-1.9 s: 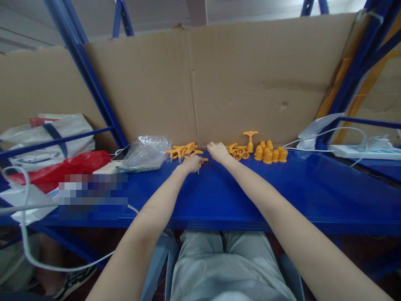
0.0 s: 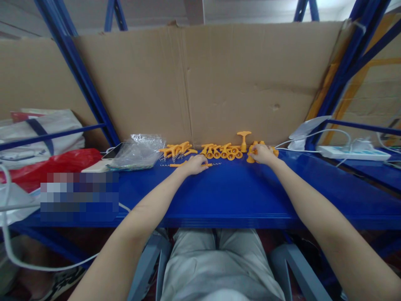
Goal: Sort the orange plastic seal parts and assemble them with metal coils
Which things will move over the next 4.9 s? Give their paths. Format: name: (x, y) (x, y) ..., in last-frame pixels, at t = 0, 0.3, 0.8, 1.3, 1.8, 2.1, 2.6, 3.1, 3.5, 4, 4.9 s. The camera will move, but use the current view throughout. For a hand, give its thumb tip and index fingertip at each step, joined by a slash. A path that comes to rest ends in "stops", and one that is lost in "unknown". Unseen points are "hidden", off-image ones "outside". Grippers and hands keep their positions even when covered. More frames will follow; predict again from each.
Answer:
orange T-handle with metal coil: (207, 166) (208, 166) (206, 166) (205, 163) (205, 161) (206, 161) (208, 158) (208, 156) stops
orange plastic cap: (251, 156) (249, 158) (238, 162) (234, 160) (232, 159) (230, 158) (226, 158) (227, 157) (228, 155) (225, 154) (225, 154)
left hand: (206, 166)/(206, 166) (206, 166)/(206, 161) (200, 168)/(202, 168) (202, 165)/(204, 160) (203, 165)/(205, 160) (202, 165)/(204, 159) (206, 161)/(208, 155) (207, 158)/(209, 154) (210, 158)/(209, 154) (209, 157)/(208, 152) (210, 156)/(207, 151)
right hand: (250, 153)/(250, 151) (249, 154)/(248, 153) (237, 159)/(236, 157) (233, 164)/(230, 160) (231, 162)/(229, 158) (230, 161)/(227, 155) (228, 160)/(222, 154) (225, 161)/(220, 154) (225, 160)/(222, 150) (227, 150)/(226, 154) (226, 150)/(228, 158)

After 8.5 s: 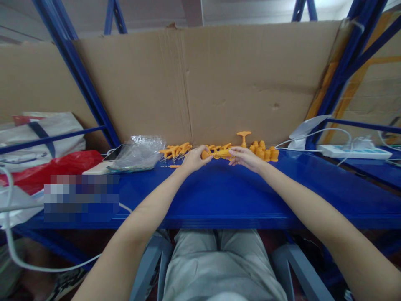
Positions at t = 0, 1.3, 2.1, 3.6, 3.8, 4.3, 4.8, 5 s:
orange T-handle with metal coil: (207, 155) (202, 140) (203, 147) stops
orange plastic cap: (225, 153) hidden (199, 155) stops
orange T-handle with metal coil: (175, 166) (187, 172) (187, 172) hidden hidden (206, 168) (204, 173) (205, 173)
orange plastic cap: hidden (260, 156) (260, 156) (260, 156) (260, 156) (259, 158) (258, 160) (251, 159)
left hand: (212, 156)/(208, 152) (191, 167)/(193, 163) (194, 166)/(195, 162) (198, 165)/(198, 160) (200, 166)/(199, 164) (209, 168)/(205, 172) stops
right hand: (227, 151)/(226, 151) (205, 150)/(201, 144) (207, 156)/(202, 151) (206, 161)/(202, 160) (217, 168)/(213, 167) (253, 153)/(255, 149) (252, 154)/(255, 148) (247, 156)/(249, 152)

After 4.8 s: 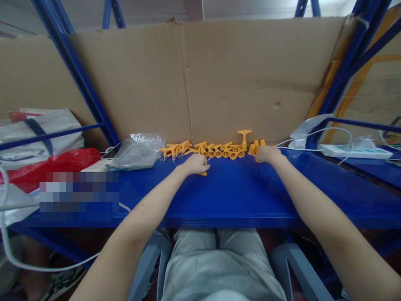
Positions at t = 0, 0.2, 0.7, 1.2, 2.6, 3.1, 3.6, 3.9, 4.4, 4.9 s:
orange T-handle with metal coil: (204, 172) (204, 172) (205, 168) (206, 166) (208, 164) (207, 156) (207, 153) stops
orange plastic cap: (258, 159) (251, 158) (233, 159) (235, 160) (225, 161) (226, 156) (224, 151) stops
left hand: (207, 166)/(201, 171) (208, 164)/(203, 169) (206, 167)/(199, 169) (207, 169)/(203, 168) (208, 168)/(208, 164) (209, 158)/(207, 152) (209, 154)/(206, 149) stops
right hand: (253, 153)/(255, 147) (247, 155)/(249, 151) (229, 165)/(233, 164) (236, 163)/(234, 158) (227, 163)/(222, 157) (226, 158)/(223, 151) (227, 151)/(226, 147) (227, 147)/(226, 148) (227, 142)/(231, 157) (225, 150)/(227, 150)

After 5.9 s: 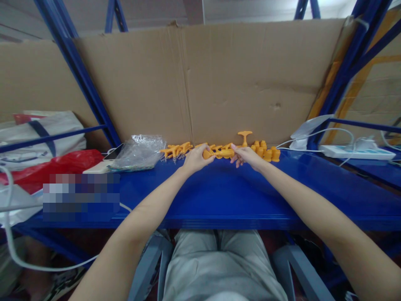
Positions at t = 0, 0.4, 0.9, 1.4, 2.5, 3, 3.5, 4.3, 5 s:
orange T-handle with metal coil: (209, 154) (209, 154) (223, 142) (221, 144) (220, 145) (202, 137) (206, 145) stops
orange plastic cap: (227, 153) (225, 153) (237, 144) (235, 145) (235, 147) (211, 140) hidden hidden hidden
orange T-handle with metal coil: hidden hidden hidden (181, 152) (188, 159) (192, 169) (197, 170) stops
left hand: (212, 156)/(208, 152) (212, 156)/(208, 151) (194, 158)/(194, 153) (191, 159)/(190, 158) (186, 161)/(183, 159) (195, 167)/(191, 170) stops
right hand: (226, 145)/(228, 155) (225, 149)/(227, 153) (232, 142)/(241, 142) (229, 143)/(239, 143) (229, 145)/(237, 143) (207, 144)/(208, 138) (208, 155)/(206, 145) (210, 156)/(201, 150) (215, 160)/(209, 150)

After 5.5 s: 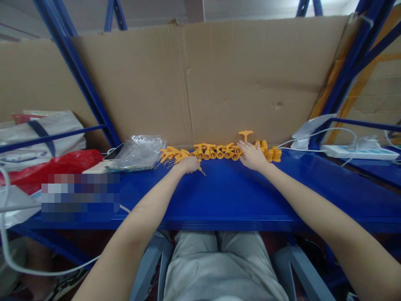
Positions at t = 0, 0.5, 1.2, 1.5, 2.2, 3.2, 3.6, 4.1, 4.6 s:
orange T-handle with metal coil: (200, 169) (200, 168) (207, 166) stops
orange plastic cap: (269, 156) hidden hidden hidden (256, 150) (252, 156) (248, 158) (248, 156) (239, 162)
right hand: (241, 155)/(237, 144) (257, 154)/(254, 148) (257, 151)/(254, 147) (256, 151)/(253, 148) (254, 151)/(252, 149) (252, 152)/(252, 147) (245, 159)/(247, 158) (247, 157)/(247, 153) (244, 165)/(242, 158)

